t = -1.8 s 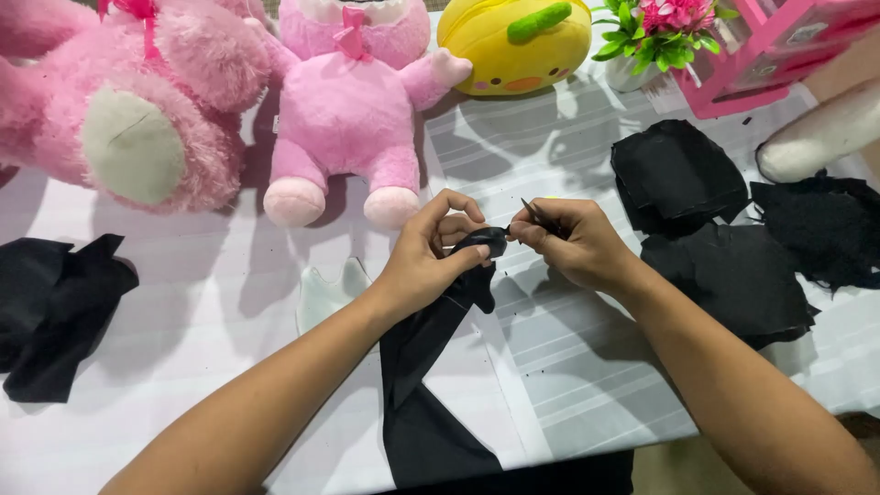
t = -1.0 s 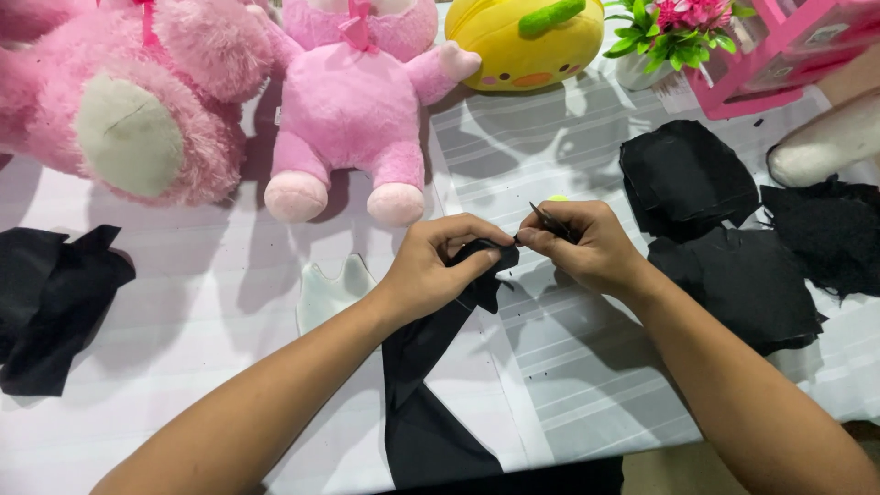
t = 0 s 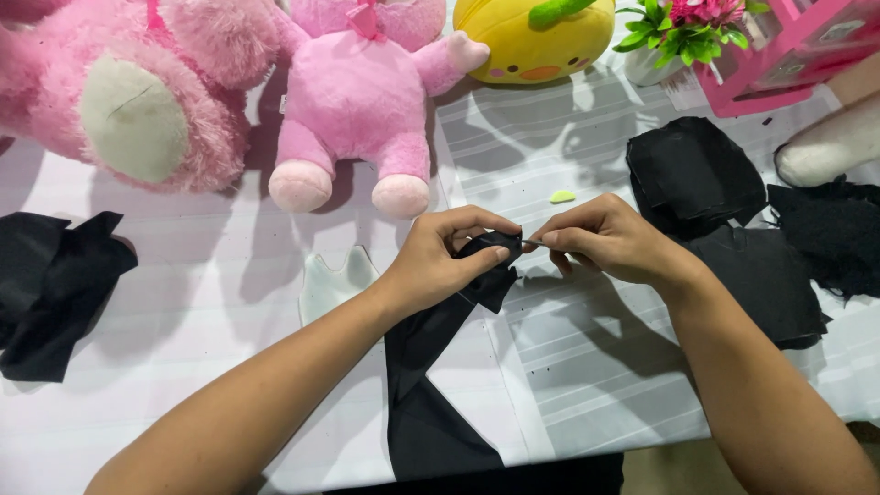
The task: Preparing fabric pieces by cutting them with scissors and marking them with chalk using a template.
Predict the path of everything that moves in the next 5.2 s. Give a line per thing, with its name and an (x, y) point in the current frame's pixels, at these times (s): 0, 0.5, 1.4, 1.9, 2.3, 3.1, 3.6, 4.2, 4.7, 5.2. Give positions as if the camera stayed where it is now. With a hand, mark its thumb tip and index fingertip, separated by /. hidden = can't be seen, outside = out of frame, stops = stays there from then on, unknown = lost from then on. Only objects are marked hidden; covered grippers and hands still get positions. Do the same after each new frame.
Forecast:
small black thread snips: (553, 247) (538, 249) (531, 251) (530, 252) (530, 254) (527, 255) (526, 256) (525, 252) stops
left hand: (505, 249)/(519, 223) (509, 260)/(525, 230) (513, 264)/(528, 233) (513, 267)/(528, 236) (516, 270)/(530, 236) (516, 270)/(530, 235) (518, 268)/(529, 232) (507, 265)/(526, 229) stops
right hand: (547, 238)/(532, 255) (535, 246)/(536, 270) (530, 249)/(531, 268) (530, 255)/(529, 270) (530, 251)/(530, 269) (527, 254)/(528, 270) (526, 255)/(528, 271) (527, 248)/(530, 265) (524, 252)/(529, 267) (520, 252)/(525, 267)

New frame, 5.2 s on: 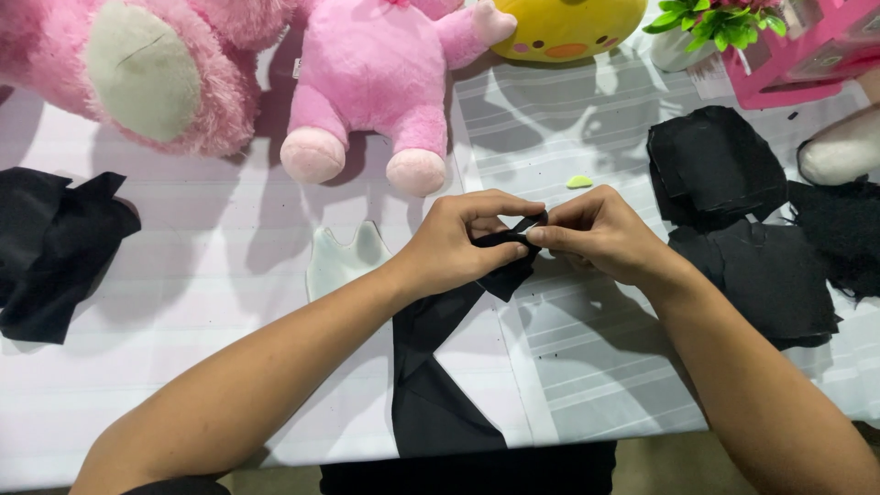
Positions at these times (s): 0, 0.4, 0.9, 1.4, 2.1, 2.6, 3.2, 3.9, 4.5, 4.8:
black fabric piece: (433, 327) (433, 328) (432, 327) (431, 328) (433, 328) (431, 328) (431, 329) (428, 346) (433, 347) (444, 344)
small black thread snips: (532, 234) (531, 233) (528, 234) (524, 232) (532, 227) (564, 197) (573, 196) (595, 171) outside outside
small black fabric scrap: hidden hidden (529, 220) (527, 219) (531, 212) (526, 201) (529, 198) (550, 164) hidden hidden
left hand: (519, 248)/(539, 209) (521, 247)/(539, 206) (521, 250)/(540, 206) (522, 248)/(539, 204) (519, 247)/(539, 199) (520, 241)/(539, 188) (515, 240)/(535, 182) (510, 253)/(537, 234) (519, 251)/(547, 247) (525, 243)/(550, 240)
right hand: (533, 234)/(537, 250) (531, 234)/(535, 247) (529, 237)/(531, 248) (526, 235)/(531, 251) (533, 226)/(537, 242) (530, 207)/(530, 198) (540, 193)/(542, 189) (570, 166)/(570, 167) outside (866, 299)/(834, 321)

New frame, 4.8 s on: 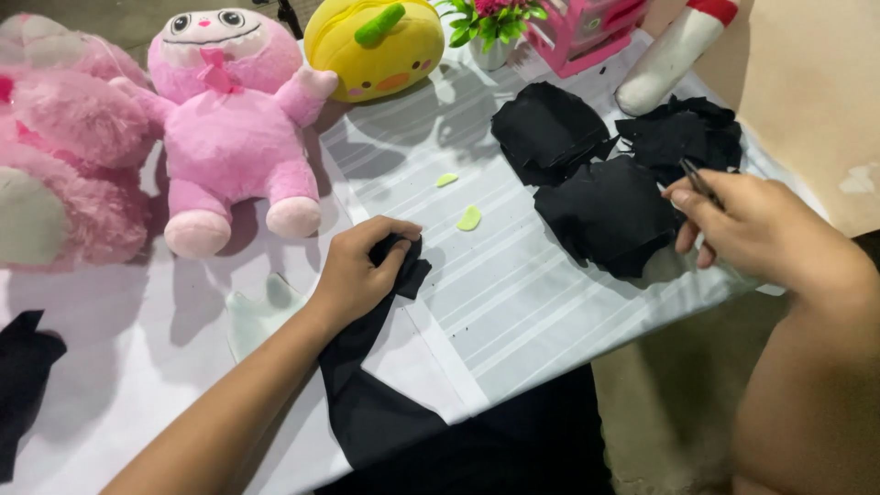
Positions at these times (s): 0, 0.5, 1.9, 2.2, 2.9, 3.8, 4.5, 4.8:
black fabric piece: (357, 351) (339, 387) (455, 334) (446, 341) (389, 251) (396, 255) (374, 224) (366, 203)
small black thread snips: (700, 183) (552, 245) (504, 270) (499, 286) (426, 138) (419, 197) (436, 194) (418, 235)
left hand: (401, 243)/(418, 233) (392, 255)/(406, 243) (386, 324)/(423, 311) (366, 334)/(369, 342) (373, 297)/(391, 294) (389, 305)/(414, 291) (344, 228)/(352, 199) (353, 238)/(365, 226)
right hand: (677, 192)/(670, 219) (517, 232)/(493, 245) (487, 334)/(470, 331) (488, 367)/(458, 339) (410, 143)/(398, 137) (409, 196)/(407, 193) (404, 183)/(414, 198) (408, 241)/(376, 213)

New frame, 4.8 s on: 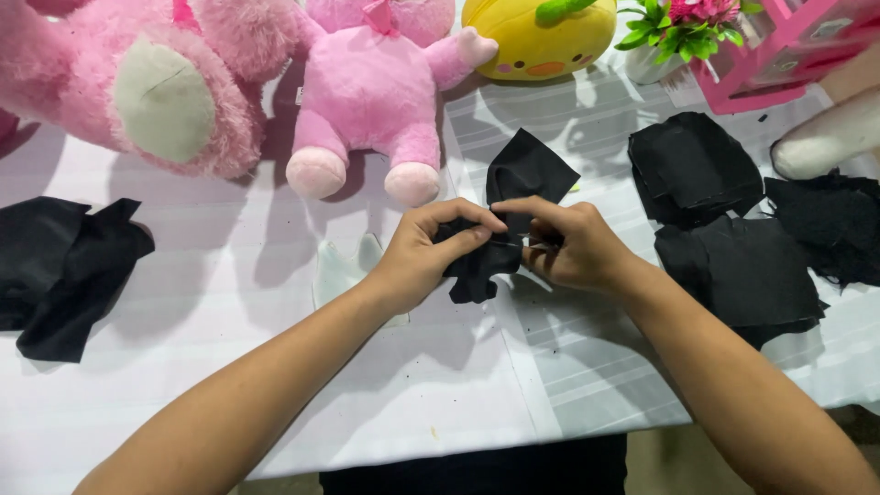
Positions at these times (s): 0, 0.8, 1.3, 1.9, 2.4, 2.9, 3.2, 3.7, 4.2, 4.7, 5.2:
black fabric piece: (512, 199) (497, 200) (493, 195) (490, 197) (490, 200) stops
small black thread snips: (536, 243) (555, 223) (558, 220) (542, 247) (524, 241) (523, 245) (522, 246) (522, 247) (514, 247) (508, 246) (502, 248)
left hand: (485, 231)/(502, 223) (478, 228)/(491, 206) (477, 225)/(495, 208) (494, 247)/(500, 207) (499, 257)/(507, 213) stops
right hand: (520, 245)/(501, 209) (519, 217)/(518, 214) (536, 220)/(528, 196) (531, 229)/(524, 261) (528, 236)/(526, 268) (525, 238)/(517, 262) (528, 240)/(515, 252) (527, 241)/(513, 250) (513, 241)/(521, 272) (512, 240)/(531, 274) (511, 243)/(521, 273)

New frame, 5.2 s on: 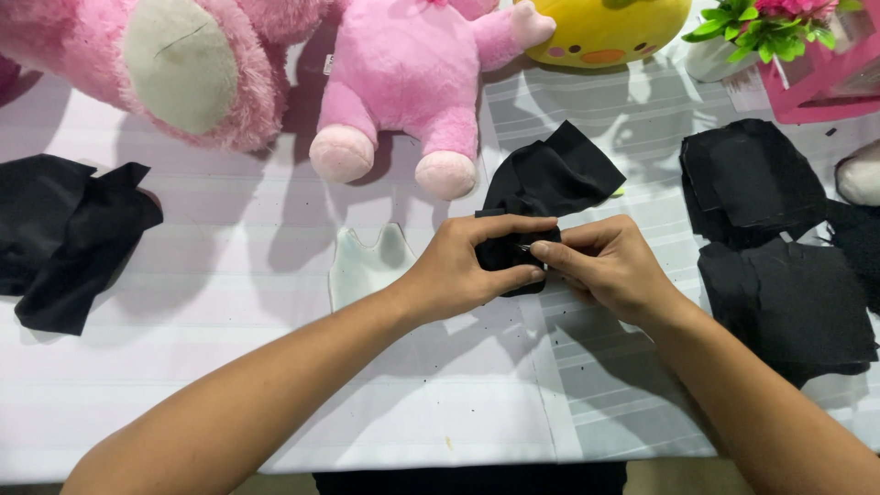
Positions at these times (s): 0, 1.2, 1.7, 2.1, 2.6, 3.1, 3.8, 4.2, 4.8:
small black thread snips: (536, 250) (606, 207) (589, 244) (573, 248) (561, 242) (552, 238) (547, 240) stops
left hand: (537, 272)/(553, 221) (492, 222)/(532, 213) (521, 243)/(534, 199) (527, 244)/(537, 197) (532, 253)/(543, 200) (535, 260)/(546, 201) (535, 264)/(547, 202) (537, 265)/(547, 201) (541, 271)/(549, 204)
right hand: (547, 246)/(554, 279) (584, 204)/(576, 216) (589, 231)/(562, 250) (573, 232)/(557, 261) (562, 233)/(550, 263) (557, 234)/(556, 268) (553, 236)/(562, 271) (549, 235)/(565, 272) (545, 236)/(568, 276)

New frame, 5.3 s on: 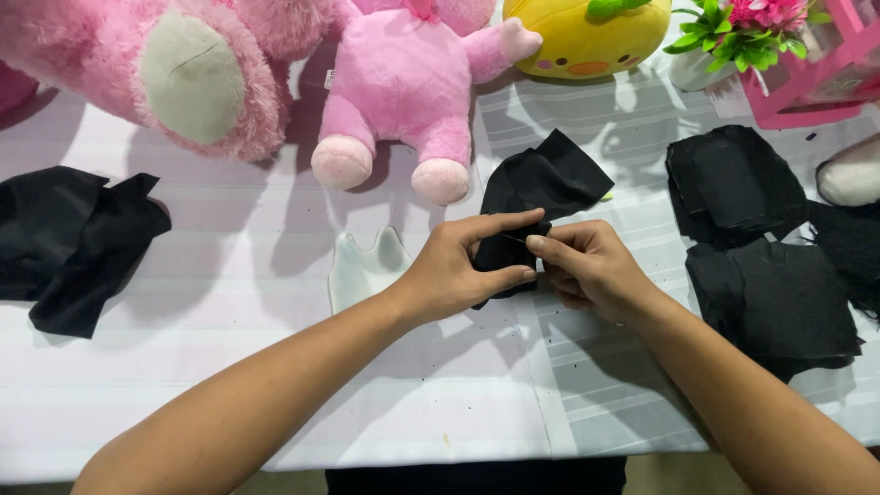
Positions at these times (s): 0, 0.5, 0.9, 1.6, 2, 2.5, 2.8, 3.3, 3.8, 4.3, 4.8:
small black thread snips: (531, 243) (538, 241) (543, 241) (532, 245) (548, 237) (545, 244) (536, 242) (536, 241) (532, 243) stops
left hand: (530, 271)/(537, 209) (514, 250)/(531, 210) (505, 249)/(526, 215) (517, 252)/(536, 213) (489, 232)/(509, 209) (503, 242)/(517, 211) (510, 250)/(523, 215) (508, 251)/(521, 217) (517, 257)/(525, 213) stops
right hand: (533, 239)/(555, 276) (539, 232)/(560, 270) (541, 233)/(561, 271) (534, 239)/(545, 273) (548, 220)/(547, 261) (553, 238)/(535, 254) (544, 241)/(532, 263) (541, 240)/(527, 261) (538, 243)/(537, 275) (533, 245)/(541, 281) (531, 247)/(540, 280)

